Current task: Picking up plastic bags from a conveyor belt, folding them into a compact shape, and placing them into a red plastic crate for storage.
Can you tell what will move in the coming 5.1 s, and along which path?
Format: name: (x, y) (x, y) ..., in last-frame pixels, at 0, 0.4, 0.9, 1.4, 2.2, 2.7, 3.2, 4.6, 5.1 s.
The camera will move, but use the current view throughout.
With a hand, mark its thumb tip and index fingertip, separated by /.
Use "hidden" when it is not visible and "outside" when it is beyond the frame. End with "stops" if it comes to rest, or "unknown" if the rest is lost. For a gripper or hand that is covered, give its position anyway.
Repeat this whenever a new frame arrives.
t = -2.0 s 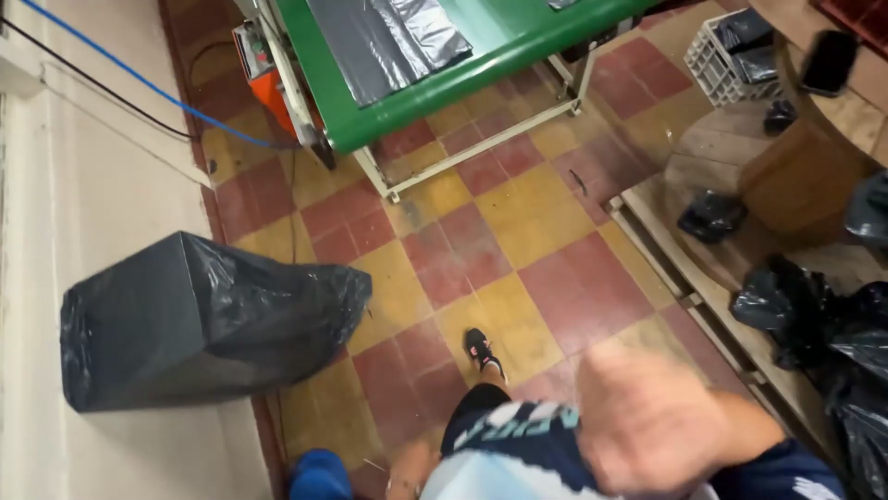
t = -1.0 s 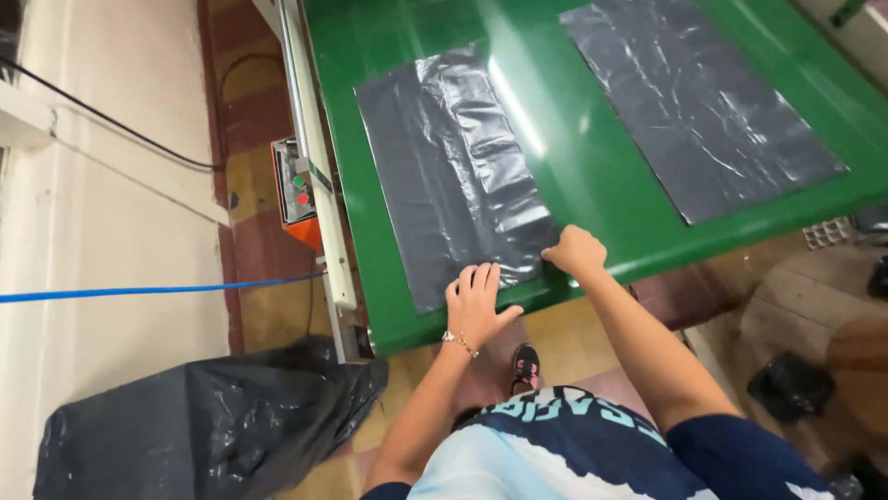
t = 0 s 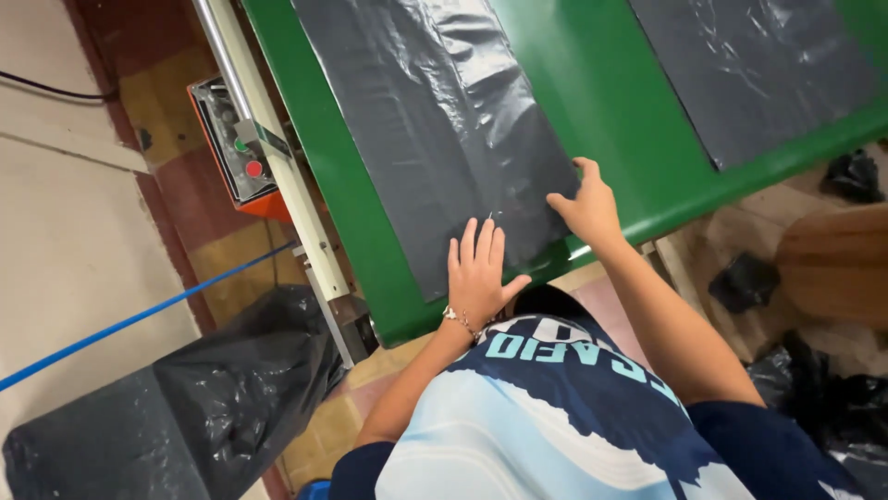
black plastic bag: (437, 125) (452, 131) (463, 164) (476, 176) (458, 146) (479, 119) (470, 122) (472, 146) (503, 158)
left hand: (531, 277)/(498, 231) (452, 276)/(455, 271) (499, 252)/(495, 249) (487, 151)/(454, 106) (440, 269)/(443, 266) (400, 84)/(392, 79) (381, 63)/(349, 42) (454, 219)/(432, 181) (444, 134)/(457, 174)
right hand: (548, 199)/(577, 164) (576, 220)/(570, 198) (565, 220)/(584, 195) (575, 202)/(586, 195) (565, 205)/(567, 195) (581, 12)/(542, 70) (476, 42)/(478, 3) (490, 141)/(495, 91) (524, 194)/(521, 206)

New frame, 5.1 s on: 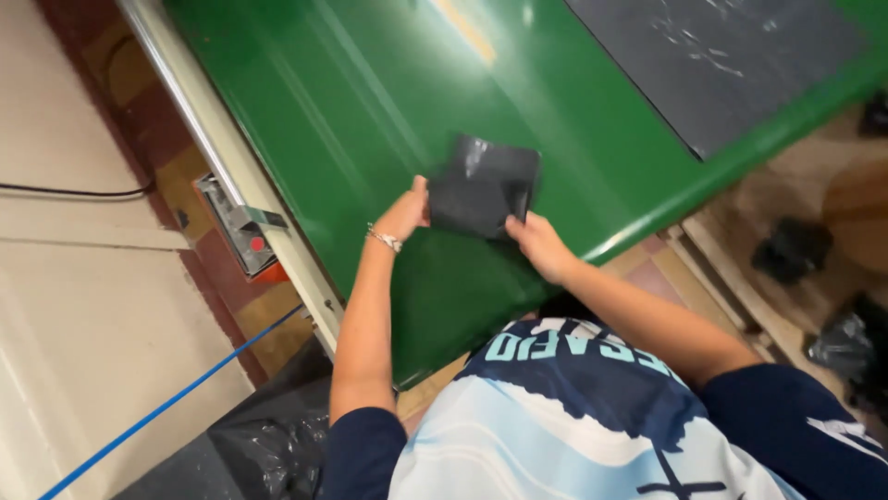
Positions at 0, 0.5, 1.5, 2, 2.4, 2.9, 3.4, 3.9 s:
black plastic bag: (721, 62) (721, 62) (649, 33) (613, 42) (604, 62) (633, 67) (641, 60) (679, 68)
left hand: (421, 177)/(443, 210) (459, 187)/(439, 170) (712, 111)/(723, 90) outside outside (578, 46)/(567, 51) (649, 95)/(644, 99) outside/(672, 23)
right hand: (508, 219)/(507, 232) (789, 59)/(800, 41) outside/(879, 7) outside outside outside (710, 82)/(690, 39) (749, 46)/(739, 46)

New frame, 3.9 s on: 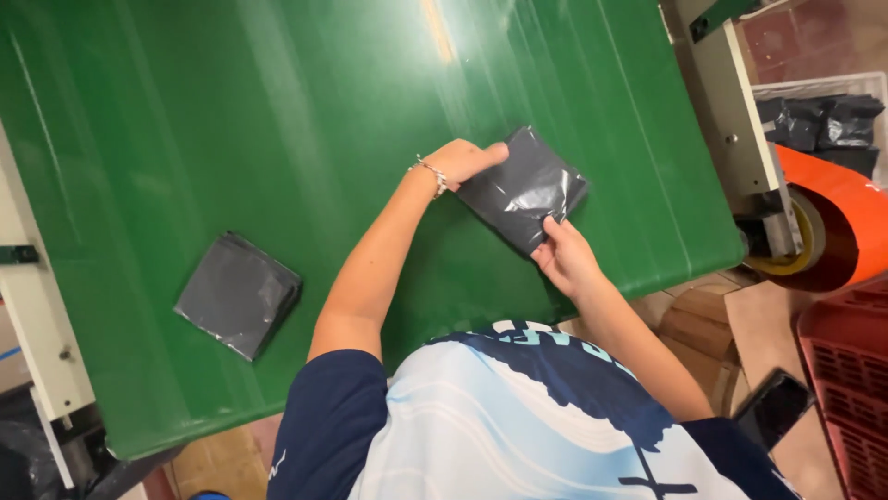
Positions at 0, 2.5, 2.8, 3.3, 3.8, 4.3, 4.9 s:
black plastic bag: hidden hidden outside outside outside (513, 199) (481, 158)
left hand: (506, 150)/(483, 171) outside outside outside (724, 464)/(714, 440) (534, 259)/(521, 215) (550, 346)/(547, 272)

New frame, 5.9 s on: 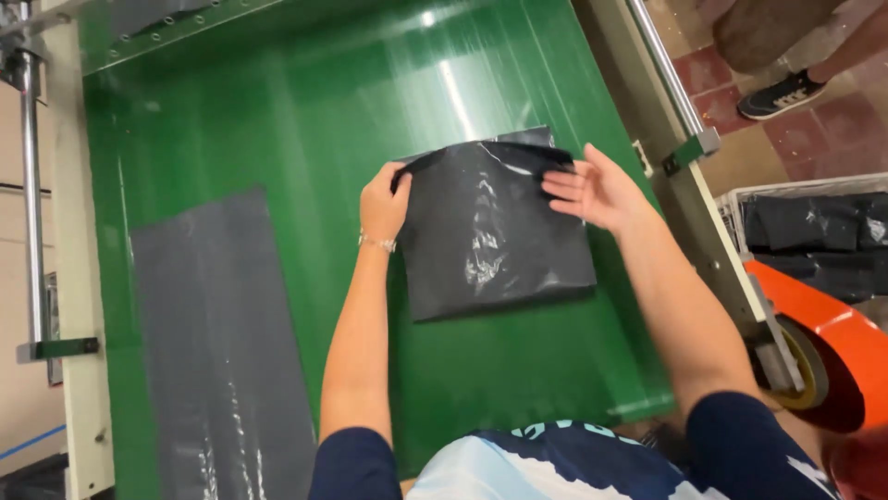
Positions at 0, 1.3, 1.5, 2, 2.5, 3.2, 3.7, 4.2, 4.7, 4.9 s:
black plastic bag: (497, 226) (479, 255) (485, 256) (485, 260) (513, 289) stops
black plastic bag: (222, 347) (222, 347) (222, 347) (222, 347) (222, 347) (222, 347) (230, 353) (238, 290) (267, 268) (279, 264)
left hand: (407, 176)/(405, 167) (405, 252)/(386, 238) (488, 260)/(472, 221) (442, 303)/(435, 304) (463, 272)/(473, 288) (402, 476)/(365, 415) outside (88, 287)/(88, 276) (141, 246)/(111, 225) (181, 273)/(181, 263)
right hand: (586, 146)/(556, 167) (550, 283)/(545, 271) (479, 258)/(478, 225) (478, 278)/(480, 237) (530, 329)/(522, 318) (417, 450)/(397, 421) outside/(264, 487) (225, 266)/(225, 260) (256, 214)/(256, 180) (254, 209)/(263, 193)

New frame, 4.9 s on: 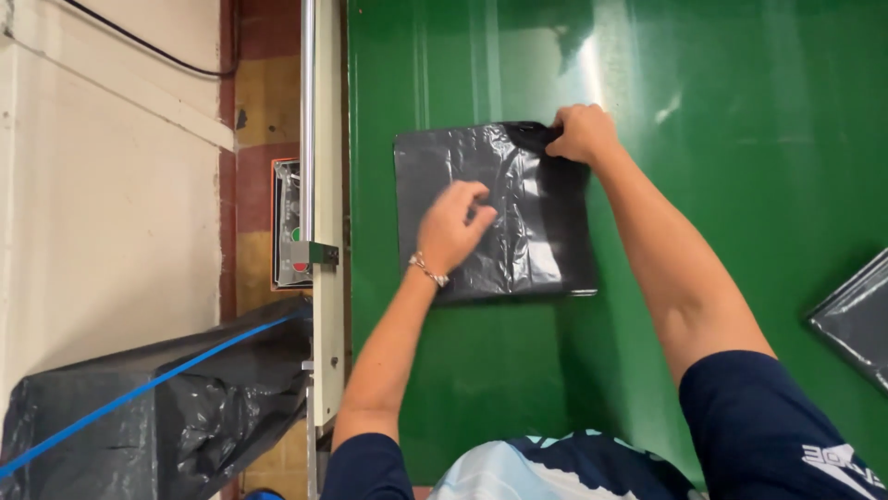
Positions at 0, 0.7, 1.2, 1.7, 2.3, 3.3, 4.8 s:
black plastic bag: (856, 319) (856, 319) (856, 319) (856, 319) (856, 319) (852, 322) outside
black plastic bag: (495, 211) (485, 257) (503, 270) (518, 289) (604, 324) (821, 291) outside
left hand: (498, 208)/(489, 195) (437, 291)/(400, 256) (470, 339)/(461, 341) (477, 278)/(477, 294) (616, 364)/(596, 350) (860, 288)/(842, 266) outside
right hand: (547, 148)/(559, 131) (569, 292)/(560, 285) (480, 355)/(468, 324) (548, 332)/(540, 324) (625, 357)/(645, 336) outside outside

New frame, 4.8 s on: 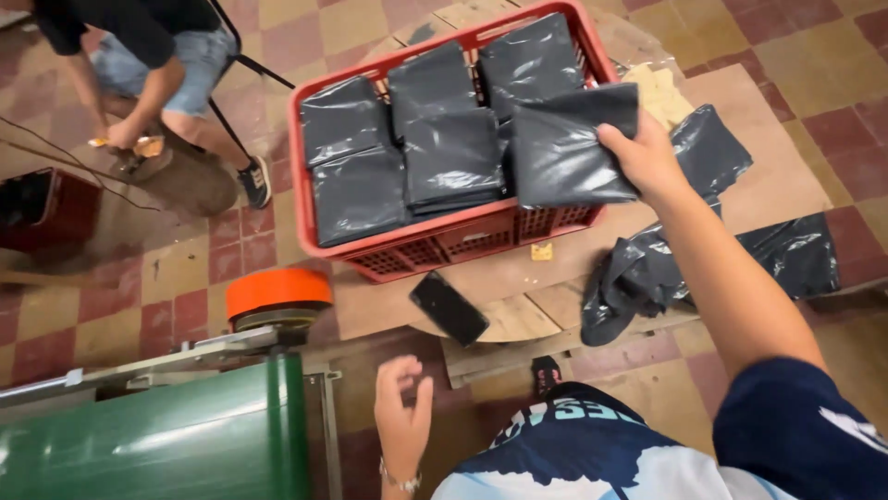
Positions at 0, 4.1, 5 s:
left hand: (422, 380)/(415, 361) outside outside
right hand: (603, 128)/(606, 115) outside (234, 481)/(227, 440)

